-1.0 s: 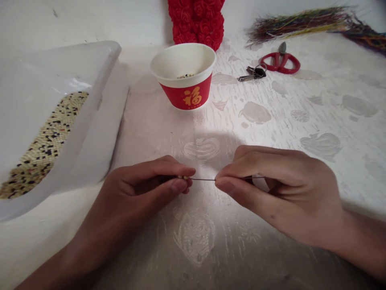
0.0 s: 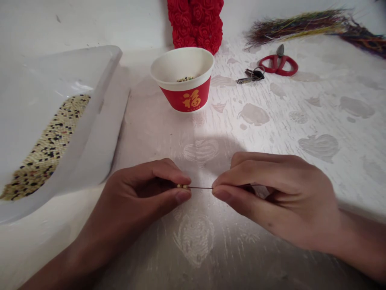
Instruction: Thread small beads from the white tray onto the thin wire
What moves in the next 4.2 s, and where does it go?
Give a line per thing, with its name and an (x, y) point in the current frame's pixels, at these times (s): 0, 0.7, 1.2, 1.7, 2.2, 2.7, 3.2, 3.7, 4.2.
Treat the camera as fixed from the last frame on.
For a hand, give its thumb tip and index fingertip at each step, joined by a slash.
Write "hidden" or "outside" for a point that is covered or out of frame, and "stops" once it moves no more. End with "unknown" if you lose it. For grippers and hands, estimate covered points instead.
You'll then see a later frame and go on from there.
thin wire: (201, 188) (200, 192) (201, 180) (198, 192) (203, 198) (212, 200) (196, 192) (204, 174) (204, 184)
left hand: (194, 191)/(188, 187) (183, 178)/(187, 186) (192, 185)/(192, 198) (190, 194)/(189, 211) (177, 198)/(174, 218) (184, 201)/(177, 219) (183, 190)/(179, 209) (183, 180)/(197, 182) (191, 183)/(184, 181)
right hand: (212, 194)/(221, 203) (208, 195)/(205, 201) (211, 183)/(210, 194) (200, 207)/(199, 192) (377, 134)/(366, 140) unknown

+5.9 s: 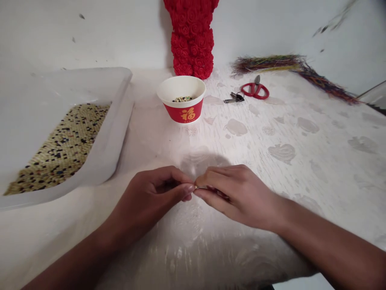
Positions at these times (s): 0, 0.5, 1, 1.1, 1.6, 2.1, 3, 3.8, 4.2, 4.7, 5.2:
thin wire: (201, 188) (204, 180) (203, 191) (202, 194) (195, 181) (224, 200) (249, 217) (255, 205) (256, 203) (255, 213) (259, 209)
white plastic tray of beads: (60, 143) (60, 143) (60, 143) (60, 143) (60, 143) (60, 143) (60, 143) (69, 137) (68, 165) (68, 176) (69, 177)
left hand: (194, 185)/(191, 192) (180, 176)/(180, 188) (182, 185)/(184, 192) (182, 186)/(184, 194) (184, 180)/(185, 187) (193, 196)/(197, 195) (197, 210)/(205, 204) (36, 210)/(28, 194) outside outside outside
right hand: (199, 194)/(198, 193) (339, 182)/(335, 183) (258, 23)/(242, 31) (201, 109)/(205, 99) (204, 183)/(212, 203) (252, 215)/(251, 232) (265, 216)/(260, 225) (266, 203)/(271, 224) (268, 205)/(273, 224) (266, 210)/(280, 236) (270, 204)/(274, 231)

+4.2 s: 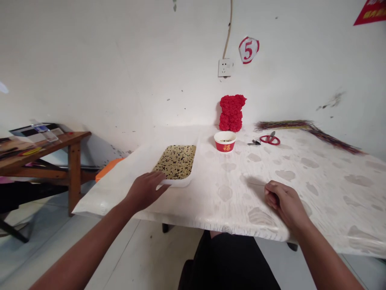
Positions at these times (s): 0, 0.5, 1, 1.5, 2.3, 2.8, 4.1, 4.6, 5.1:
white plastic tray of beads: (174, 161) (173, 165) (173, 166) (175, 160) (176, 157) (177, 155) stops
left hand: (168, 182)/(164, 183) (168, 188)/(162, 189) (165, 189)/(161, 190) (173, 180)/(165, 180) (176, 177)/(166, 177) (180, 173)/(168, 174) stops
right hand: (265, 186)/(268, 195) (264, 188)/(271, 200) (264, 183)/(269, 199) (262, 185)/(265, 197) (265, 179)/(269, 198) (265, 184)/(270, 195) (267, 179)/(262, 186) (266, 180)/(265, 190) (265, 181)/(264, 190)

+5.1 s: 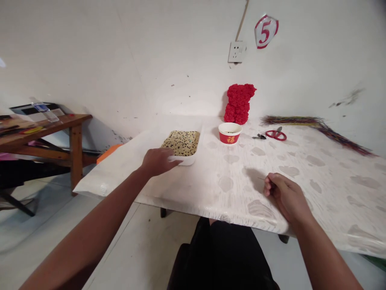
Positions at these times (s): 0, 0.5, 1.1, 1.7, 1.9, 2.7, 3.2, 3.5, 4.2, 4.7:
thin wire: hidden hidden (257, 171) (256, 176) (256, 175) (270, 179) (275, 178) (267, 177) (257, 181) (254, 180)
white plastic tray of beads: (179, 143) (181, 144) (180, 144) (178, 146) (176, 150) (174, 153) (179, 143) (176, 147) (179, 143) (179, 142)
left hand: (181, 161)/(169, 160) (180, 162)/(167, 162) (179, 162)/(167, 161) (175, 166)/(163, 166) (171, 171)/(160, 170) (168, 175)/(156, 175) (178, 161)/(167, 161) (174, 167)/(163, 166) (179, 160)/(168, 160) (180, 159)/(168, 159)

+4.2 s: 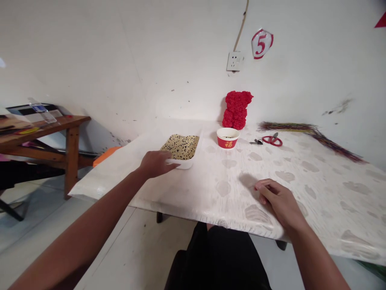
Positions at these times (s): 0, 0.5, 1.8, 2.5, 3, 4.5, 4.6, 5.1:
thin wire: (254, 186) (252, 184) (262, 184) (254, 184) (253, 183) (258, 184) (256, 185) (254, 184)
left hand: (178, 164)/(167, 163) (179, 163)/(167, 162) (174, 172)/(162, 171) (179, 165)/(166, 164) (179, 165)/(165, 164) (181, 162)/(168, 162) (183, 160)/(170, 160) (179, 164)/(166, 163)
right hand: (256, 184)/(256, 189) (256, 185)/(253, 185) (263, 180)/(266, 191) (256, 184)/(255, 186) (256, 185)/(255, 188) (258, 181)/(259, 194) (258, 181)/(259, 194) (257, 182)/(255, 187)

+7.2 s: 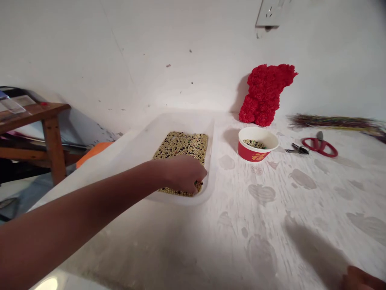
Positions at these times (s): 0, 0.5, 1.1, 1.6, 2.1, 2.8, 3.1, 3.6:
thin wire: hidden hidden hidden hidden hidden (309, 224) (312, 222) (310, 233)
red and white paper cup: (257, 145) (257, 145) (254, 143) (254, 145) (267, 154) (272, 160) stops
left hand: (191, 187)/(191, 188) (191, 177)/(186, 182) (189, 169)/(184, 172) (189, 166)/(184, 171) unknown

